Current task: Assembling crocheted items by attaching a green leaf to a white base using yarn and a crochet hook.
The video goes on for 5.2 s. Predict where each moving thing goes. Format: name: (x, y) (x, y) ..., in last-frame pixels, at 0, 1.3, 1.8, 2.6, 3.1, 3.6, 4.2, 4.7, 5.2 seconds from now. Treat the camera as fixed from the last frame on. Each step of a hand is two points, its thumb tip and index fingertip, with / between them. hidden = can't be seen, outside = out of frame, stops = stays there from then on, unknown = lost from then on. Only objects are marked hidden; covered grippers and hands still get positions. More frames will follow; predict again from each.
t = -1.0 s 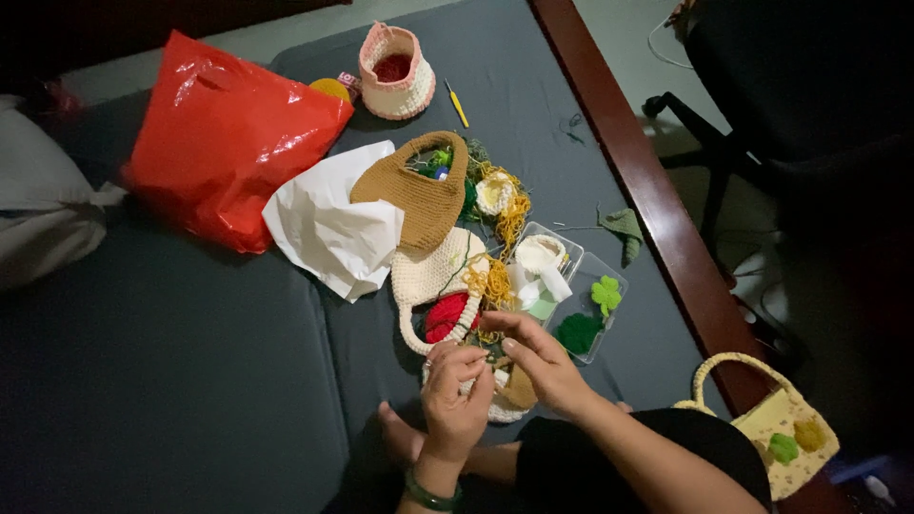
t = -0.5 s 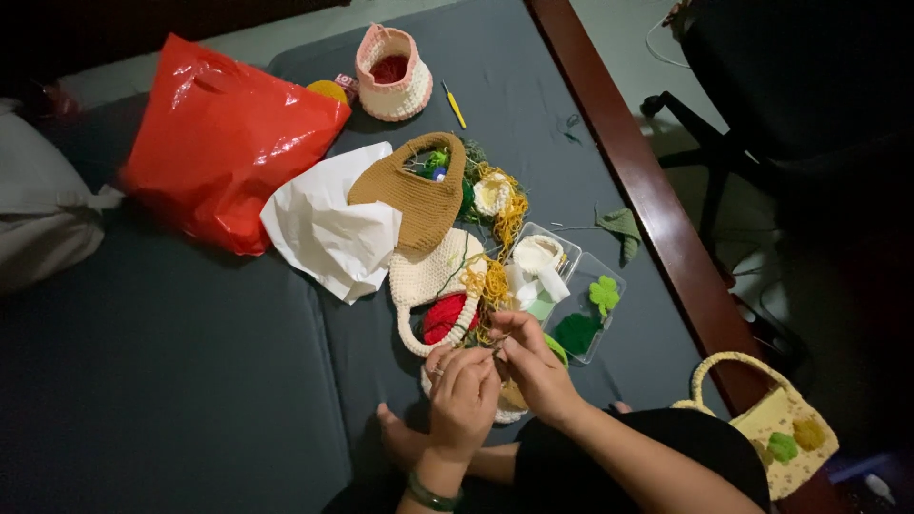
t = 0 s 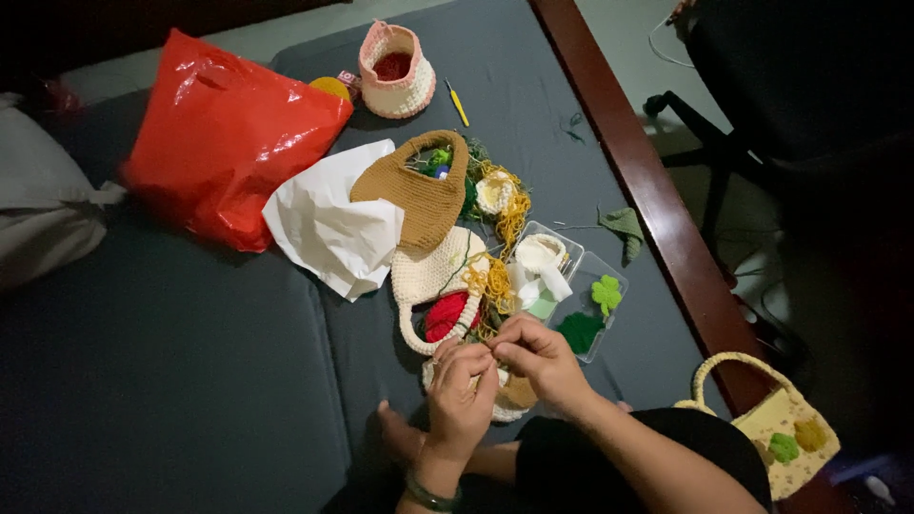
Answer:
small dark green crocheted leaf with yarn: (488, 347) (482, 359) (492, 365) (482, 347) (488, 370) (483, 375) (495, 384) (492, 383) (486, 369)
left hand: (494, 364)/(488, 365) (472, 350)/(480, 351) (497, 363)/(495, 357) (479, 353)/(486, 351) (480, 373)/(478, 370) (477, 383)/(473, 391) (488, 385)/(484, 385) (483, 389)/(485, 388) (476, 375)/(483, 377)
right hand: (500, 350)/(497, 352) (488, 373)/(484, 369) (499, 357)/(496, 356) (497, 355)/(483, 347) (498, 368)/(500, 369) (500, 392)/(488, 380) (507, 382)/(502, 379) (502, 378)/(502, 384) (500, 368)/(491, 364)

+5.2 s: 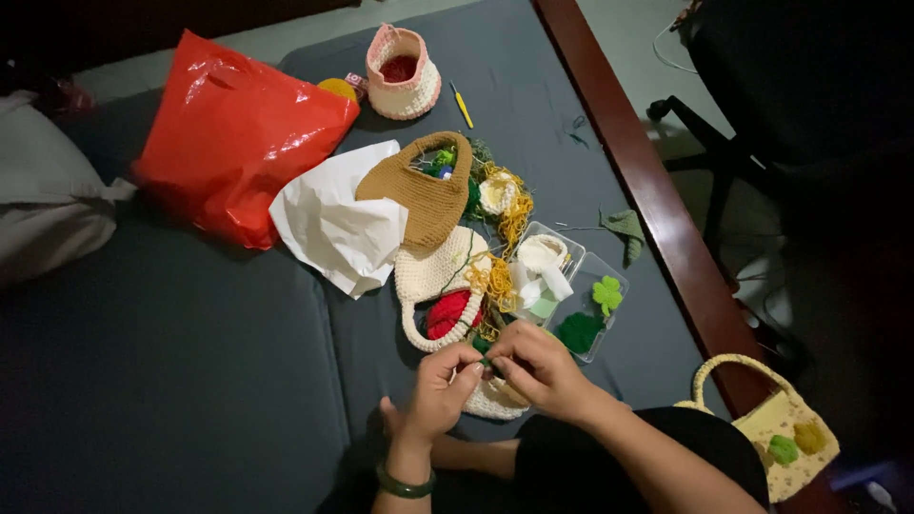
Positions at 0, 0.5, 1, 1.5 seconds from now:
right hand: (501, 364)/(493, 360) (503, 368)/(491, 357) (512, 345)/(497, 345) (501, 357)/(501, 361)

